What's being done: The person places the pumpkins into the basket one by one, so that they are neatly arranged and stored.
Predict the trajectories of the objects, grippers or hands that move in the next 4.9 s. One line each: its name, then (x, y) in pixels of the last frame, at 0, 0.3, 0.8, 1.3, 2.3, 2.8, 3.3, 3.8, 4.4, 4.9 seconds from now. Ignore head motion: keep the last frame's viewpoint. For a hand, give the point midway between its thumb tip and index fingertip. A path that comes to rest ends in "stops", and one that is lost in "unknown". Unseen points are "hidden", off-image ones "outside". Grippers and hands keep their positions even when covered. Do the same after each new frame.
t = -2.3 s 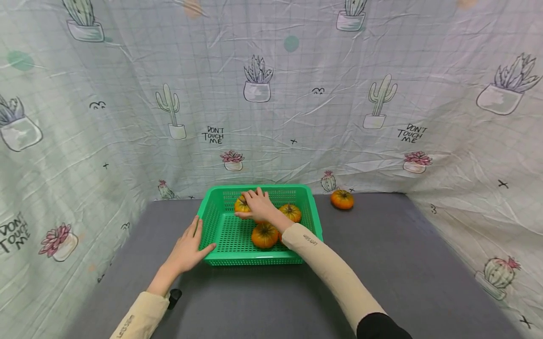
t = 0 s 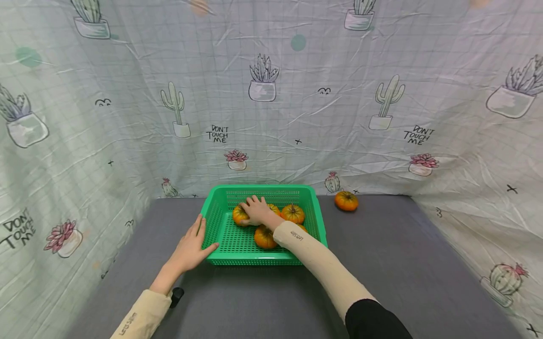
right hand: (237, 214) (237, 211) (239, 202) (258, 201) (322, 194) (341, 189) (347, 189) (345, 187) (345, 193) (344, 193)

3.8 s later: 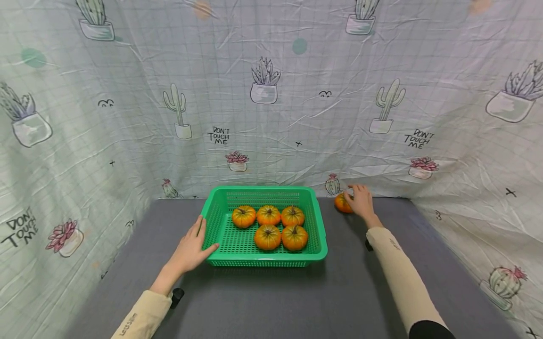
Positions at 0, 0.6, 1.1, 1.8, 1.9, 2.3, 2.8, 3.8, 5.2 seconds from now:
small orange pumpkin: (346, 202) (346, 202) (345, 203) (345, 203) (345, 203) (344, 204) (343, 207) (343, 210) (322, 211)
right hand: (345, 189) (345, 195) (344, 195) (344, 200) (344, 200) (342, 201) (340, 205) (338, 209) (314, 211)

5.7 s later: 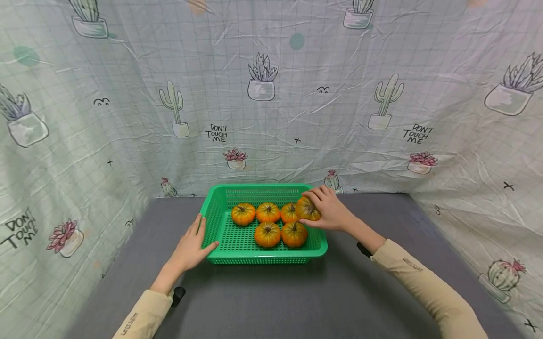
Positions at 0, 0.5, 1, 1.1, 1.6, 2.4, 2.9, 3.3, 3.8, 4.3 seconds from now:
small orange pumpkin: (308, 209) (293, 212) (270, 216) (268, 216) (252, 220) (246, 226) (245, 230) (244, 231) (240, 236) (240, 235)
right hand: (299, 209) (283, 214) (262, 217) (258, 218) (243, 220) (236, 227) (235, 231) (233, 233) (229, 238) (228, 235)

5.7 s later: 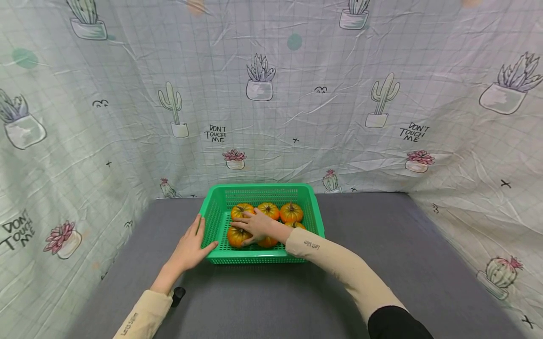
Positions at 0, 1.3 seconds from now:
right hand: (233, 235) (253, 221)

